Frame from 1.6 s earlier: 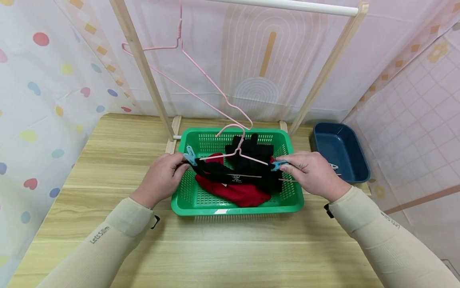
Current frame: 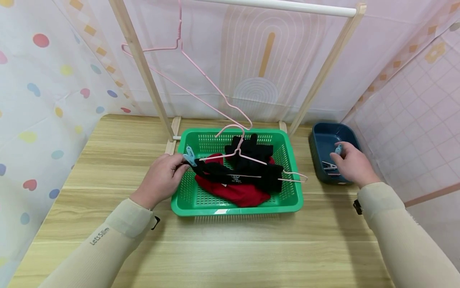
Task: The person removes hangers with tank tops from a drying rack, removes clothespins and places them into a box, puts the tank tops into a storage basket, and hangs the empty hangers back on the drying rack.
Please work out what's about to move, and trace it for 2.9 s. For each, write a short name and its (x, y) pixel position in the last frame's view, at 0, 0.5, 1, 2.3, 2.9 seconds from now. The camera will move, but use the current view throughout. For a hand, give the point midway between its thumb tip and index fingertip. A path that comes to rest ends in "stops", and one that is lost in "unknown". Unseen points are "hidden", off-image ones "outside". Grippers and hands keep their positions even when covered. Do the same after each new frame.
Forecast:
light blue clothespin: (338, 150) (344, 164) (341, 166) hidden hidden
right hand: (320, 148) (335, 167) (335, 169) (328, 164) (289, 140)

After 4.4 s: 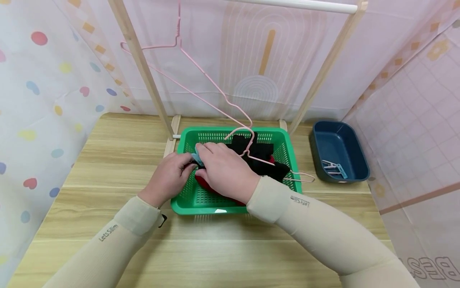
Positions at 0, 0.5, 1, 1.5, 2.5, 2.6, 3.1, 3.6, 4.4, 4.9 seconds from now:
black tank top: (264, 170) (263, 170) (263, 171) (263, 171) (262, 174) (263, 174) (242, 173) stops
light blue clothespin: (197, 157) (196, 158) (195, 157) (196, 161) (196, 168) (199, 171) (261, 164) (325, 138) (344, 154) (344, 162)
right hand: (186, 158) (185, 157) (187, 163) (189, 164) (188, 173) (191, 174) (249, 165) (312, 138) (336, 152) (333, 162)

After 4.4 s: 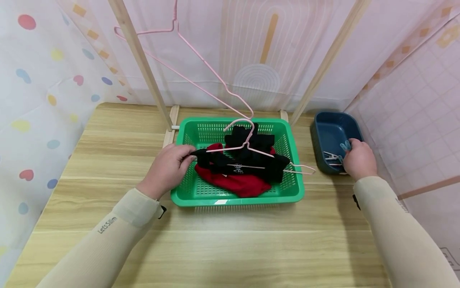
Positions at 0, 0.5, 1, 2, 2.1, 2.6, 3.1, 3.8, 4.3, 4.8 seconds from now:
light blue clothespin: (346, 146) (345, 154) (342, 156) (338, 158) stops
right hand: (337, 145) (334, 154) (333, 156) (334, 157) (334, 157) (335, 154) (328, 145) (309, 136) (300, 136) (292, 140)

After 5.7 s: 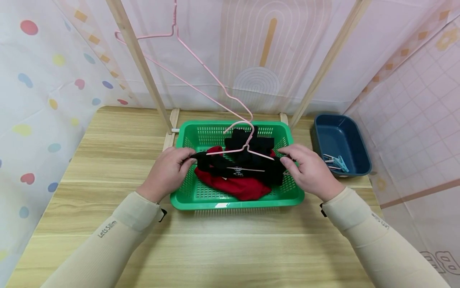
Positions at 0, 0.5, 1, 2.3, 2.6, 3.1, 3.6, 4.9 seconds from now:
pink wire hanger: (246, 151) (246, 151) (246, 151) (242, 149) (239, 146) (237, 145) (232, 144) (224, 142)
left hand: (187, 159) (187, 159) (187, 159) (183, 157) (181, 156) (178, 154) (175, 153) (165, 150)
right hand: (268, 155) (262, 159) (261, 161) (265, 160) (267, 159) (272, 157) (276, 155) (281, 153)

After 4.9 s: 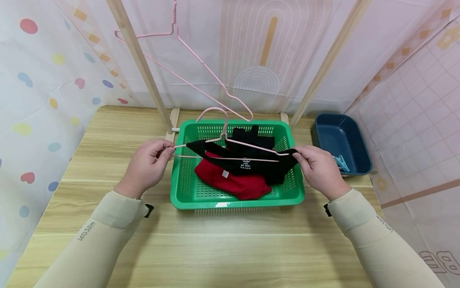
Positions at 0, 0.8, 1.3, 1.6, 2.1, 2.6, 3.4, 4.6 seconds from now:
pink wire hanger: (224, 142) (221, 140) (219, 139) (217, 139) (216, 137) (217, 137) (212, 135) (232, 142)
left hand: (165, 149) (161, 149) (160, 149) (159, 148) (159, 148) (159, 148) (155, 147) (172, 150)

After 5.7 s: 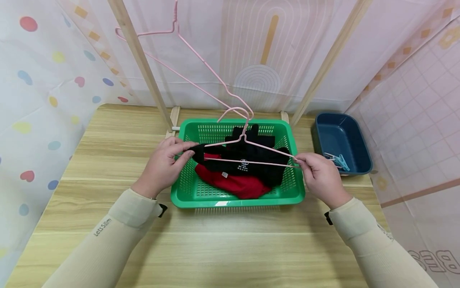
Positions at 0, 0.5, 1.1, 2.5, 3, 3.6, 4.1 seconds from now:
pink wire hanger: (243, 142) (249, 140) (259, 139) (280, 134) (283, 129) (291, 122) (306, 98)
left hand: (186, 149) (185, 150) (183, 147) (177, 151) (179, 152) (182, 150) (185, 154)
right hand: (284, 160) (290, 160) (299, 159) (317, 155) (319, 154) (324, 149) (330, 143)

